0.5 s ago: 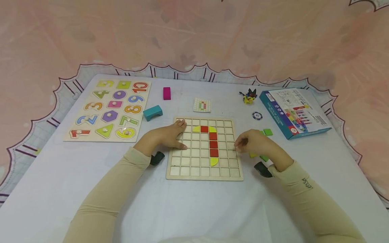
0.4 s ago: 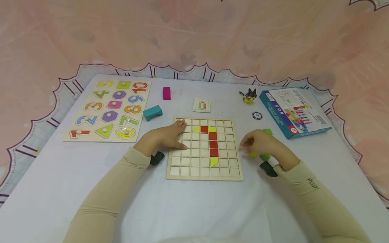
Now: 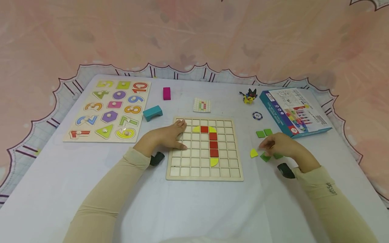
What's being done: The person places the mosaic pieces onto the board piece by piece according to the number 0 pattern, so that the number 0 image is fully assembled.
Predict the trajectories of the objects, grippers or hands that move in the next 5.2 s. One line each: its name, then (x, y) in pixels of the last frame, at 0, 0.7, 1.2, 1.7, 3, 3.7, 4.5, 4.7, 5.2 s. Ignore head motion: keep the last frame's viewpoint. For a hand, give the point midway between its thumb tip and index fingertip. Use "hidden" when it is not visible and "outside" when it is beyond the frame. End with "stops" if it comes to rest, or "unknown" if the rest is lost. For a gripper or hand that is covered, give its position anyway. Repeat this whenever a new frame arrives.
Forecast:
green square mosaic tile: (266, 157) (264, 156) (265, 156) (250, 155) (205, 162) stops
right hand: (257, 151) (257, 157) (258, 157) (245, 152) (200, 159) (199, 160) (230, 145) (241, 145) (246, 152)

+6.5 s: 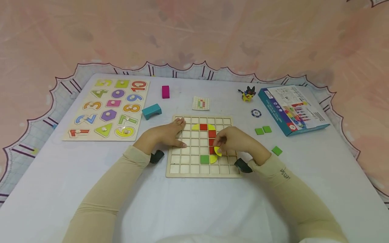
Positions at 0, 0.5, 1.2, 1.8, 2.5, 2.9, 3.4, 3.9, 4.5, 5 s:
yellow quarter-circle mosaic tile: (218, 151) (195, 158) stops
green square mosaic tile: (277, 151) (277, 151) (277, 151) (277, 151) (277, 151) (276, 150) (272, 150) (253, 146) (220, 133) (199, 132)
right hand: (213, 149) (190, 157) (189, 158) (209, 145) (268, 143) (269, 150) (265, 150) (249, 143) (215, 131) (193, 130)

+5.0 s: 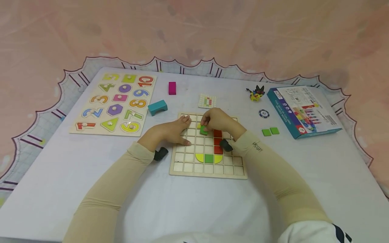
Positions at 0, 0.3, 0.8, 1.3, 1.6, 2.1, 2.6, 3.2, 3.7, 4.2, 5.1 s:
green square mosaic tile: (266, 132) (266, 132) (266, 132) (266, 132) (266, 132) (266, 132) (266, 133) (259, 132) (238, 129) (209, 133) (200, 141)
right hand: (199, 128) (195, 130) (195, 131) (212, 122) (235, 122) (258, 129) (258, 132) (255, 129) (235, 126) (205, 130) (195, 138)

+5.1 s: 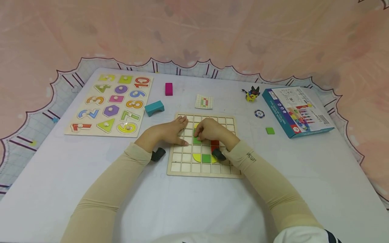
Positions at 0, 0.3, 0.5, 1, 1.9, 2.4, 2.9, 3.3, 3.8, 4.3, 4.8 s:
green square mosaic tile: (270, 130) (270, 130) (270, 130) (270, 130) (270, 130) (269, 131) (260, 131) (242, 126) (211, 135) (198, 145) (198, 148)
right hand: (192, 138) (195, 136) (203, 132) (233, 126) (264, 127) (261, 131) (255, 128) (238, 123) (206, 132) (193, 143) (193, 146)

